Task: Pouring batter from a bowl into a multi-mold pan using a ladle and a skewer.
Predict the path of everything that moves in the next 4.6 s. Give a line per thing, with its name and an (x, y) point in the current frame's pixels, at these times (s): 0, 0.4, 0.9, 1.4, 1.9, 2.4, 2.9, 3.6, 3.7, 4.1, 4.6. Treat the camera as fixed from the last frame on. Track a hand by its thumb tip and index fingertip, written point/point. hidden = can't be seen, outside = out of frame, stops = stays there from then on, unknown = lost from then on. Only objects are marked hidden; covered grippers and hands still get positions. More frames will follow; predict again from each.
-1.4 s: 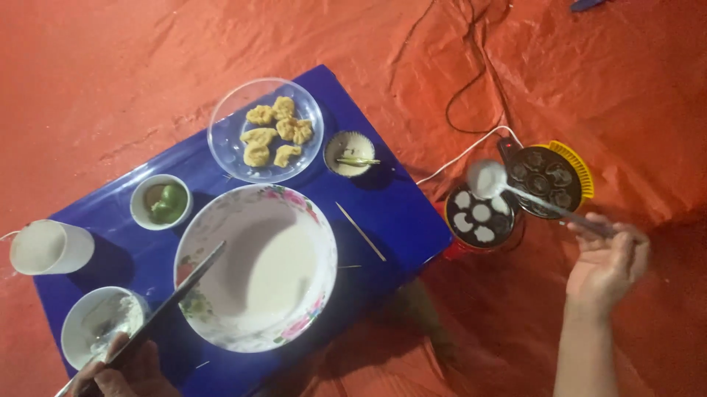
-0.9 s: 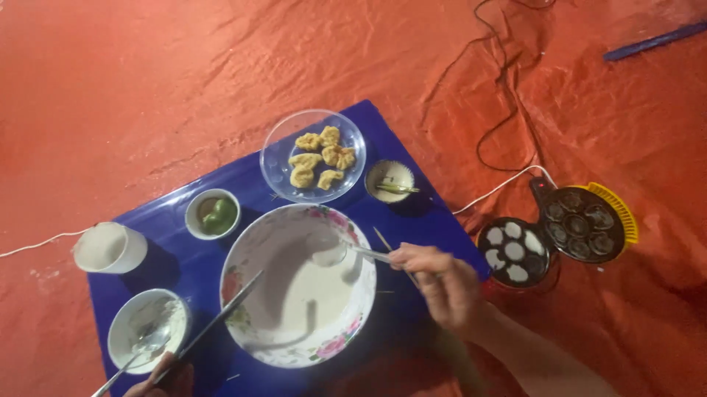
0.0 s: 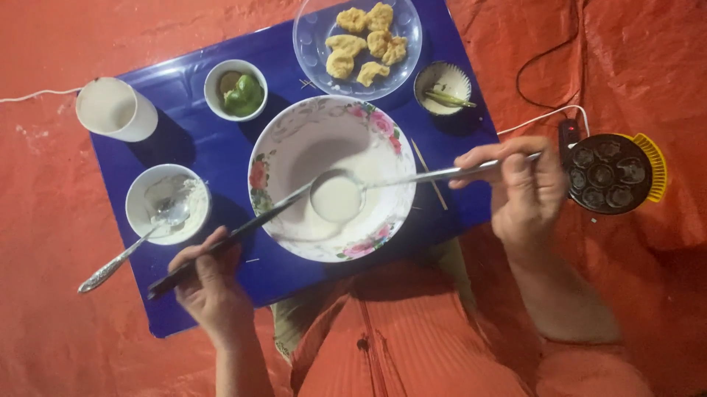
metal ladle: (420, 178) (419, 170) (434, 162) (442, 168) (465, 177) (618, 187) (591, 230) (593, 225) stops
black chopsticks: (230, 238) (248, 233) (253, 232) (249, 227) (235, 211) (212, 210) (204, 212) stops
left hand: (204, 252)/(203, 251) (235, 238)/(235, 233) (232, 237)/(233, 235) (229, 232)/(230, 229) (192, 231)/(191, 229) (171, 231)/(162, 225) (166, 235)/(150, 228) (162, 239)/(149, 229) (163, 239)/(151, 228) stops
right hand: (513, 158)/(499, 154) (516, 150)/(503, 147) (540, 144)/(527, 142) (542, 150)/(529, 148) (572, 164)/(553, 159) outside (636, 264)/(630, 260) (626, 255)/(618, 247) (624, 254)/(616, 246) (616, 253)/(608, 245) (606, 250)/(598, 244)

